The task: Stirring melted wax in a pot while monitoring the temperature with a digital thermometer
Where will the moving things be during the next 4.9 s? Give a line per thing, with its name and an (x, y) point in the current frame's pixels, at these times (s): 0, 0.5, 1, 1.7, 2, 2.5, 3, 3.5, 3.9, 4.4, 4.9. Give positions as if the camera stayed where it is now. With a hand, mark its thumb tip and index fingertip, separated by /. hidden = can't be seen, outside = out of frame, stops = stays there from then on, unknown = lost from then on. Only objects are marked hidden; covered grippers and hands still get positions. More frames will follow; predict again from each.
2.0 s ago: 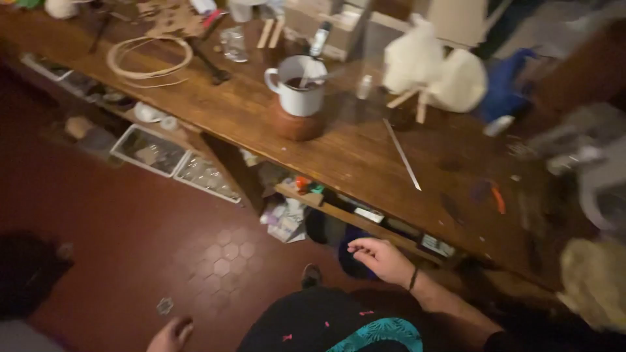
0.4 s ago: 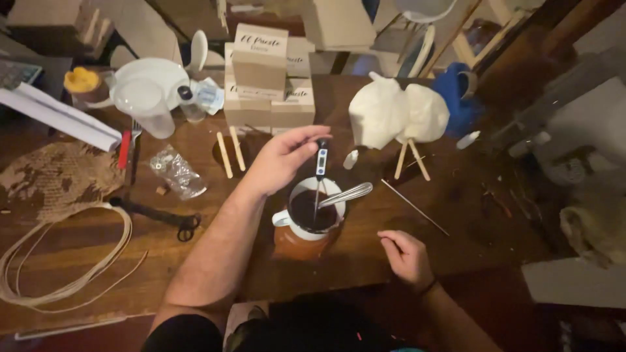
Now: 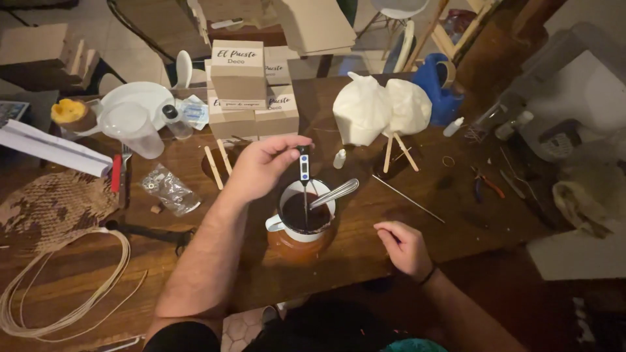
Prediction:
digital probe thermometer: (304, 169) (290, 171) (292, 176) (292, 178) (292, 180) (293, 186) (293, 182) (292, 180) stops
metal spoon: (333, 195) (331, 198) (329, 190) (323, 187) (320, 196) (319, 198) (319, 193) (320, 193) (321, 194) (321, 190) (323, 184)
left hand: (298, 153)/(309, 139) (287, 155)/(295, 144) (287, 157)/(297, 147) (288, 163)/(299, 155) (288, 160)/(299, 152) (285, 161)/(298, 155) (284, 157)/(293, 154) (283, 157)/(291, 153) (278, 151)/(288, 147) (283, 154)/(290, 150) (282, 155)/(290, 151)
right hand: (379, 230)/(373, 226) (336, 205)/(343, 195) (342, 190)/(341, 186) (334, 187)/(330, 184) (330, 195)/(326, 192) (335, 195)/(328, 195) (334, 191)/(327, 190) (333, 191)/(325, 190) (337, 191)/(329, 190) (339, 187)/(332, 186) (341, 183)/(333, 180)

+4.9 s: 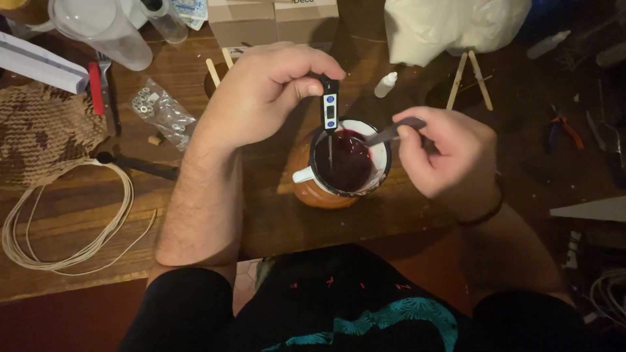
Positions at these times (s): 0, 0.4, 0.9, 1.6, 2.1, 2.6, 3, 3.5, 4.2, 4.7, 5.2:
digital probe thermometer: (331, 112) (322, 100) (310, 81) (313, 78) (319, 79) (320, 83) (319, 84) (325, 89) (320, 93) (321, 87) (322, 87)
metal spoon: (387, 134) (384, 136) (399, 149) (415, 141) (416, 142) (433, 142) (446, 140) (433, 137) (397, 150) (416, 137) (443, 126)
left hand: (326, 83)/(337, 75) (313, 68)/(329, 58) (291, 44)/(307, 24) (297, 41)/(308, 21) (307, 47)/(316, 30) (307, 51)/(312, 32) (304, 50)/(311, 32) (316, 57)/(324, 41) (308, 58)/(317, 39) (309, 54)/(319, 36) (313, 55)/(323, 39)
right hand: (408, 129)/(396, 124) (404, 130)/(396, 121) (442, 131)/(430, 130) (471, 145)/(466, 152) (471, 133)/(459, 127) (491, 133)/(478, 126) (510, 135)/(495, 126) (489, 130)/(473, 120) (422, 136)/(406, 139) (470, 125)/(456, 118) (509, 121)/(497, 109)

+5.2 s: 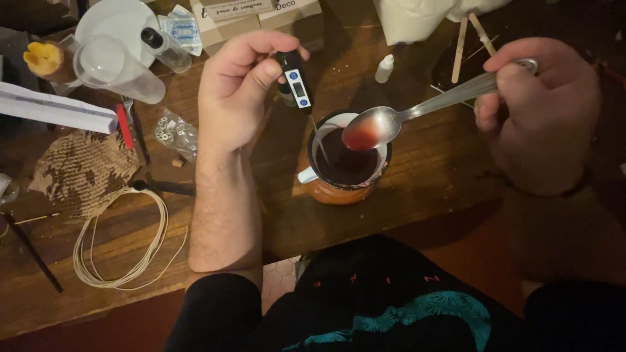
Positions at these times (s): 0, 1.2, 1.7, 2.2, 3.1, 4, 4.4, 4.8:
digital probe thermometer: (298, 90) (302, 98) (293, 95) (306, 92) (309, 98) (308, 100) stops
metal spoon: (434, 104) (380, 139) (403, 124) (427, 110) (376, 157) (371, 165) (367, 141) (378, 138)
left hand: (281, 62)/(290, 44) (282, 71)/(294, 52) (269, 68)/(282, 45) (288, 63)/(299, 44) (296, 70)/(307, 54) (297, 71)/(309, 58) stops
right hand: (504, 84)/(487, 75) (404, 120)/(393, 125) (449, 103)/(433, 101) (485, 93)/(474, 86) (411, 145)/(397, 145) (398, 150)/(384, 152) (395, 130)/(383, 134) (405, 127)/(390, 128)

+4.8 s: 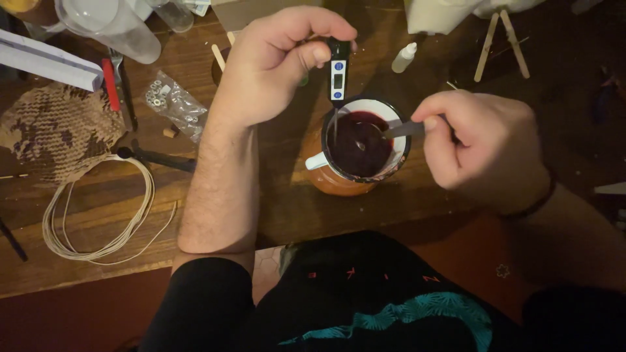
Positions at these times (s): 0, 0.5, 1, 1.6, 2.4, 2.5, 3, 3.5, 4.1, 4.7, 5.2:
metal spoon: (403, 130) (397, 123) (399, 133) (392, 126) (400, 134) (400, 125) (396, 124) (397, 124) (392, 118) (387, 127) (385, 125)
left hand: (332, 45)/(347, 33) (331, 48)/(346, 34) (330, 48)/(345, 34) (327, 54)/(345, 43) (331, 53)/(352, 39) stops
right hand: (435, 120)/(418, 120) (430, 110)/(413, 111) (429, 120)/(412, 128) (393, 129)/(380, 106) (407, 125)/(404, 120) (411, 118)/(406, 113) (405, 117)/(401, 111) (406, 119)/(400, 115) (405, 115)/(401, 110) (400, 121)/(395, 119) (397, 119)/(392, 116)

